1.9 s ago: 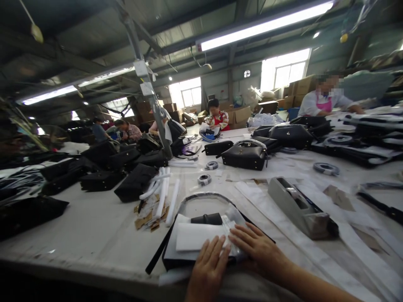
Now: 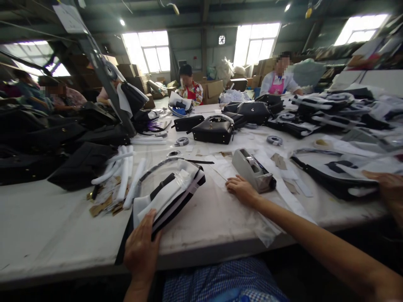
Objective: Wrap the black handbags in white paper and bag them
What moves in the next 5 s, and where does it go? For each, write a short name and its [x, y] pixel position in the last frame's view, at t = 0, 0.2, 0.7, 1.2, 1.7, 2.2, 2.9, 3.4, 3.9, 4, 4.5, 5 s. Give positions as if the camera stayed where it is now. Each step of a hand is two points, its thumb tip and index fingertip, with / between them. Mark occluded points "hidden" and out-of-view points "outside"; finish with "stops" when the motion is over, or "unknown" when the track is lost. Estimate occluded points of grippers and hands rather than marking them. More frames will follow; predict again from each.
black handbag wrapped in white paper: [169, 196] [169, 195] [165, 191] [171, 184] [179, 203] [184, 209] [197, 195] [197, 199] stops
white paper strip: [242, 200] [243, 200] [193, 197] [192, 218] [190, 241] [199, 251] [165, 208] [176, 229] [183, 237] [183, 238] [184, 239] [185, 246]
left hand: [157, 226]/[152, 210] [157, 226]/[153, 210] [153, 220]/[144, 205] [161, 215]/[157, 201] [178, 226]/[183, 211] [185, 234]/[191, 218] [191, 229]/[194, 216] [183, 233]/[182, 220] [186, 233]/[188, 216] [186, 233]/[188, 216] [182, 235]/[188, 216] [185, 233]/[189, 216]
right hand: [229, 191]/[224, 191] [229, 194]/[225, 192] [191, 216]/[189, 206] [165, 215]/[163, 210] [168, 184]/[168, 181] [159, 182]/[163, 183] [179, 213]/[176, 215] [197, 231]/[187, 235] [207, 249]/[195, 244] [201, 247]/[192, 244] [203, 268]/[197, 271] [210, 281]/[204, 276]

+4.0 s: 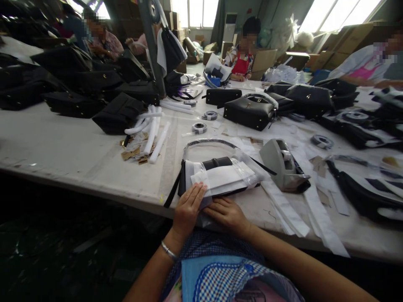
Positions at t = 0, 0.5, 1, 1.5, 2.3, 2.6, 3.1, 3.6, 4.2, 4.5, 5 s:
white paper strip: [205, 203] [205, 204] [207, 208] [206, 207] [205, 207] [206, 213] [204, 190] [201, 186] [204, 189] stops
right hand: [211, 215]/[203, 211] [210, 232]/[204, 232] [215, 244]/[211, 238] [214, 196]/[204, 189] [213, 229]/[205, 229] [220, 233]/[208, 234] [204, 181]/[203, 183] [200, 181]/[203, 180] [292, 158]/[289, 156] [289, 157]/[291, 163] [317, 179]/[313, 187]

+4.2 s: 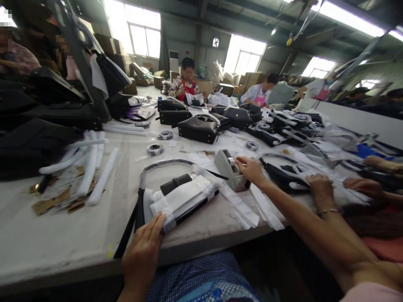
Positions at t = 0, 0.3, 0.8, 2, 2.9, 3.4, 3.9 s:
right hand: [233, 163]/[232, 162] [232, 162]/[235, 167] [250, 176]/[250, 183] unknown

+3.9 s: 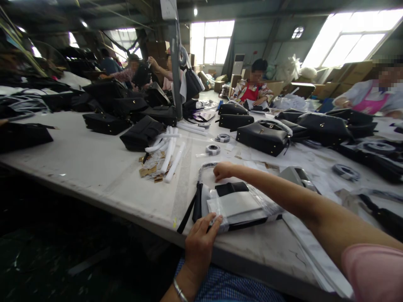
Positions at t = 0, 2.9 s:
coiled strap in clear plastic: [213, 150] [281, 144]
right hand: [211, 182]/[216, 179] [278, 146]/[274, 148]

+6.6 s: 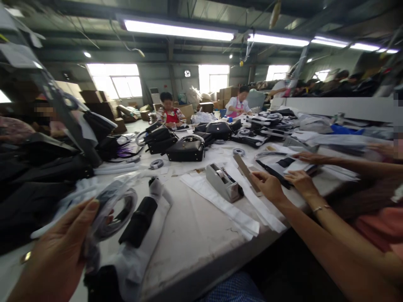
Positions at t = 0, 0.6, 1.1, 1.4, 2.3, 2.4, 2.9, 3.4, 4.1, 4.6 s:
black handbag wrapped in white paper: [137, 235] [126, 257] [123, 263] [124, 261] [133, 253] [133, 253] [131, 257] [133, 248] [143, 228] [143, 229]
coiled strap in clear plastic: [115, 210] [126, 211] [125, 215] [124, 218] [132, 224] [132, 224] [131, 222] [130, 221] [128, 212] [129, 213]
small cardboard strip: [246, 172] [140, 223] [130, 222] [128, 223] [115, 217] [116, 218] [115, 224] [119, 217] stops
left hand: [104, 201]/[106, 197] [120, 208]/[123, 199] [124, 212]/[127, 202] [124, 211]/[60, 201] [119, 222]/[128, 211] [121, 224]/[128, 210] [117, 230]/[119, 210] [129, 227]/[123, 204] [120, 222]/[104, 210] [119, 224]/[105, 212]
right hand: [251, 177]/[250, 176] [149, 218]/[151, 223] [134, 206]/[127, 215] [130, 207]/[127, 216] [135, 209]/[135, 219] [136, 209]/[137, 219] [123, 216]/[129, 220] [132, 215]/[133, 216] [228, 175]/[229, 177] [237, 176]/[235, 181]

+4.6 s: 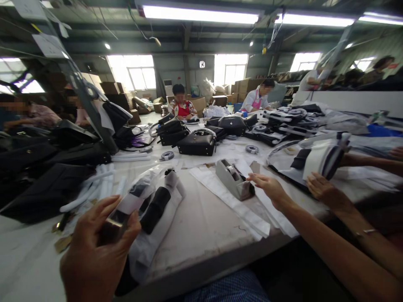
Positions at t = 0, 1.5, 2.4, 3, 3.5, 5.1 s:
black handbag wrapped in white paper: [153, 218] [153, 227] [152, 228] [153, 228] [153, 229] [161, 220]
coiled strap in clear plastic: [140, 201] [148, 206] [149, 204] [150, 205] [151, 203] [154, 183]
small cardboard strip: [129, 204] [142, 205] [144, 207] [144, 208] [144, 209] [146, 187]
left hand: [131, 210]/[118, 198] [141, 217]/[125, 200] [142, 220]/[125, 203] [143, 221]/[126, 203] [141, 221]/[133, 206] [101, 200]/[97, 199]
right hand: [248, 174]/[245, 179] [141, 213]/[144, 221] [146, 217]/[145, 221] [152, 218]/[150, 215] [138, 211]/[138, 212] unknown

